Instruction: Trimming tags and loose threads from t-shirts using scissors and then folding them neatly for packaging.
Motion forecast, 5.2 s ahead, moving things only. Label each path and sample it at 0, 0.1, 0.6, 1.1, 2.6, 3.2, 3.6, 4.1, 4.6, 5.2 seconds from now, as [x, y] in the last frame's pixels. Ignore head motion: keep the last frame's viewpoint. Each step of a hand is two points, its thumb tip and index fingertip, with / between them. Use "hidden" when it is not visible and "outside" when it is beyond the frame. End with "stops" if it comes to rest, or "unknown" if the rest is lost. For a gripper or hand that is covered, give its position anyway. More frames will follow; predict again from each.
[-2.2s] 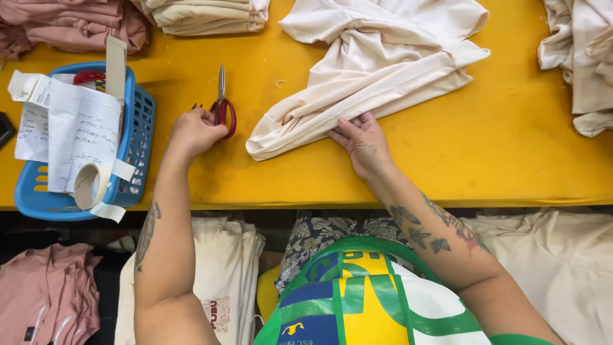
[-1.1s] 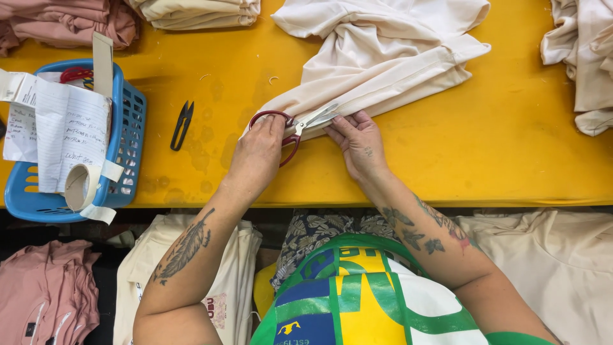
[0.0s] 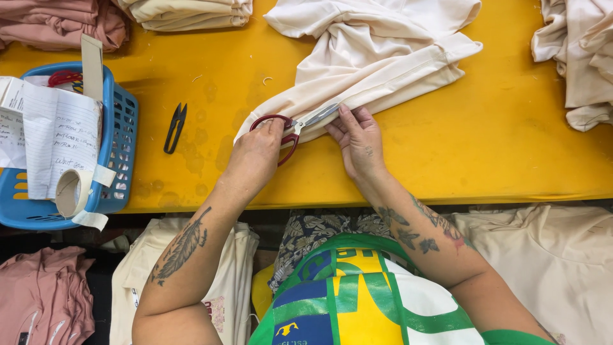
red-handled scissors: [296, 127] [296, 125] [300, 122] [300, 122] [320, 110] [320, 110] [331, 105] [328, 108] [342, 99] [344, 97]
left hand: [275, 144]/[281, 126] [275, 144]/[281, 125] [279, 138]/[286, 120] [277, 137]/[283, 119] [298, 126]/[305, 106] [297, 128]/[304, 107] [307, 119]/[314, 99] [306, 126]/[313, 108] [316, 116]/[325, 95] [319, 114]/[327, 91]
right hand: [339, 107]/[342, 104] [338, 107]/[343, 100] [336, 110]/[343, 102] [343, 104]/[350, 96] [349, 101]/[357, 90] [366, 93]/[373, 85] [362, 95]/[369, 84] [382, 84]/[386, 76] [374, 91]/[380, 81] [387, 82]/[392, 75]

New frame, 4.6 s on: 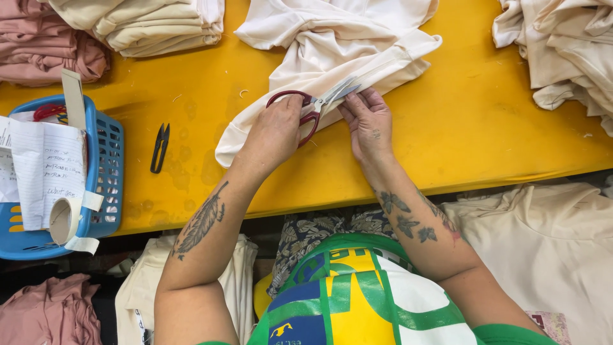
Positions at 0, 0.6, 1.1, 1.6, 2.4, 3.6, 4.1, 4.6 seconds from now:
red-handled scissors: [316, 103] [318, 102] [322, 99] [326, 98] [331, 95] [341, 87] [348, 82] [349, 84]
left hand: [293, 123]/[300, 101] [295, 121]/[301, 98] [302, 120]/[306, 100] [304, 118]/[309, 93] [310, 122]/[314, 97] [314, 111]/[324, 90] [322, 105]/[334, 84] [326, 104]/[337, 86]
right hand: [346, 92]/[352, 82] [357, 83]/[362, 75] [355, 84]/[360, 77] [371, 74]/[376, 66] [364, 78]/[372, 69] [389, 63]/[392, 49] [388, 64]/[393, 49] [395, 60]/[400, 46]

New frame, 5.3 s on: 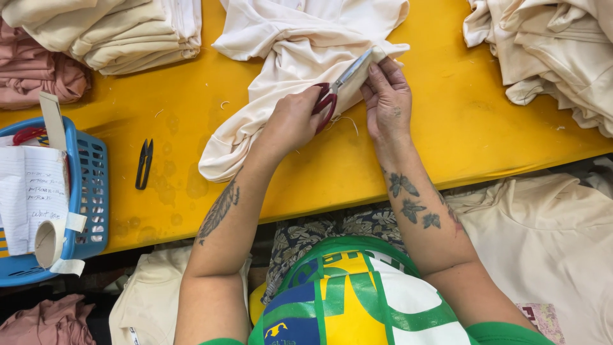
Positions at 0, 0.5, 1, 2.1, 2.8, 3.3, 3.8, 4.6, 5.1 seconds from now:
red-handled scissors: [333, 88] [241, 93] [225, 115] [296, 39] [241, 124] [265, 139] [283, 139] [286, 139] [282, 134]
cream t-shirt: [310, 58] [314, 72] [313, 65] [332, 69] [315, 71] stops
left hand: [324, 112]/[325, 94] [243, 121]/[233, 98] [229, 145]/[219, 121] [296, 61]/[294, 54] [251, 140]/[242, 131] [264, 160]/[256, 140] [267, 160]/[268, 135] [269, 153]/[270, 132] [266, 158]/[269, 132]
right hand: [371, 65]/[375, 51] [347, 88]/[349, 79] [358, 78]/[350, 79] [406, 160]/[387, 127] [382, 94]/[376, 93] [336, 121]/[344, 105] stops

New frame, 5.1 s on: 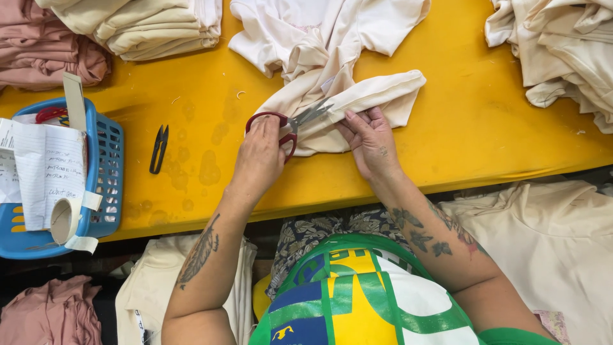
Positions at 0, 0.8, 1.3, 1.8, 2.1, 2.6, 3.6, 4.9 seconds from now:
red-handled scissors: [292, 125] [312, 117] [312, 116] [322, 111] [320, 110] [334, 104] [340, 98] [340, 100]
left hand: [275, 147]/[279, 121] [288, 139]/[298, 114] [289, 138]/[299, 115] [296, 132]/[306, 108] [297, 131]/[305, 111] [308, 126]/[318, 100] [313, 117]/[324, 93] [316, 120]/[324, 99]
right hand: [346, 111]/[354, 97] [346, 108]/[353, 99] [359, 101]/[365, 92] [356, 104]/[362, 94] [370, 93]/[375, 82] [366, 97]/[374, 88] [375, 91]/[382, 81] [373, 90]/[381, 79]

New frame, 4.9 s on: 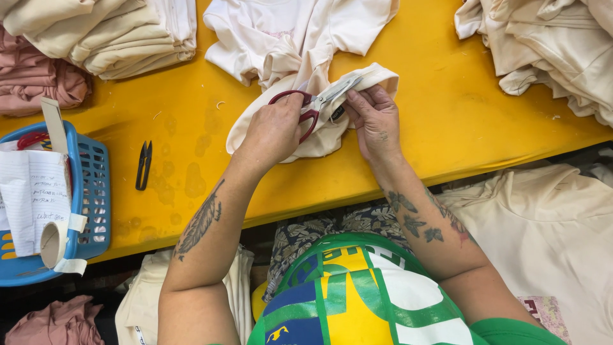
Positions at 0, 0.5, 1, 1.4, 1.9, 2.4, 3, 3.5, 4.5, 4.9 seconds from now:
red-handled scissors: [316, 103] [312, 106] [315, 103] [311, 107] [316, 103] [287, 92] [234, 118] [185, 138] [101, 132] [207, 149]
cream t-shirt: [306, 67] [306, 68] [306, 68] [306, 68] [307, 67] [306, 67] [308, 72] [303, 74] [273, 99] [268, 99]
left hand: [294, 124]/[301, 103] [293, 127]/[298, 103] [293, 125]/[301, 101] [290, 128]/[297, 107] [293, 123]/[302, 99] [281, 119]/[278, 97] [239, 142]/[234, 126] [198, 160]/[187, 138] [139, 144]/[118, 132] [224, 162]/[217, 146]
right hand: [347, 90]/[354, 79] [357, 85]/[361, 77] [350, 90]/[355, 81] [364, 82]/[367, 75] [353, 91]/[359, 80] [370, 79]/[371, 76] [364, 85]/[409, 59] [355, 119]/[357, 88] [363, 60]/[371, 44] [316, 42]/[321, 37]

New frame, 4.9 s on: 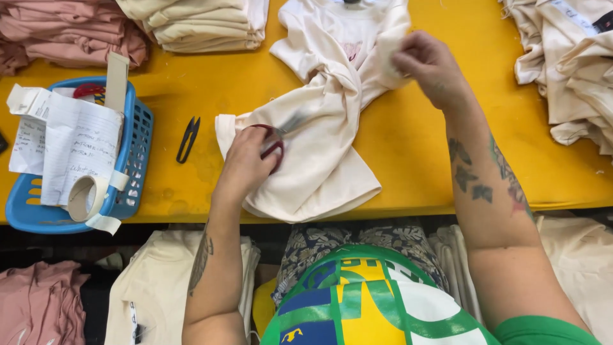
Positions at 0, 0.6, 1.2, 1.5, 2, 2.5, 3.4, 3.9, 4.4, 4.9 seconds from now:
red-handled scissors: [279, 133] [295, 149] stops
cream t-shirt: [326, 101] [327, 106] [329, 105] [330, 105] [325, 108] [325, 111] [333, 114] [374, 112] [377, 117] [379, 120]
left hand: [276, 150]/[271, 135] [361, 133]/[350, 97] [376, 98]/[352, 59] [333, 105]/[324, 94] [310, 107]/[314, 97] [310, 105]/[313, 99] [339, 130]/[343, 112] [297, 160]/[292, 147] [305, 140]/[307, 132] [335, 132]/[334, 127]
right hand: [392, 57]/[399, 54] [381, 135]/[374, 111] [397, 92]/[387, 93] [412, 88]/[402, 97] [415, 81]/[400, 76] [369, 119]/[365, 119] [443, 91]/[422, 109] [433, 50]/[420, 17] [373, 85]/[370, 87] [379, 134]/[379, 129]

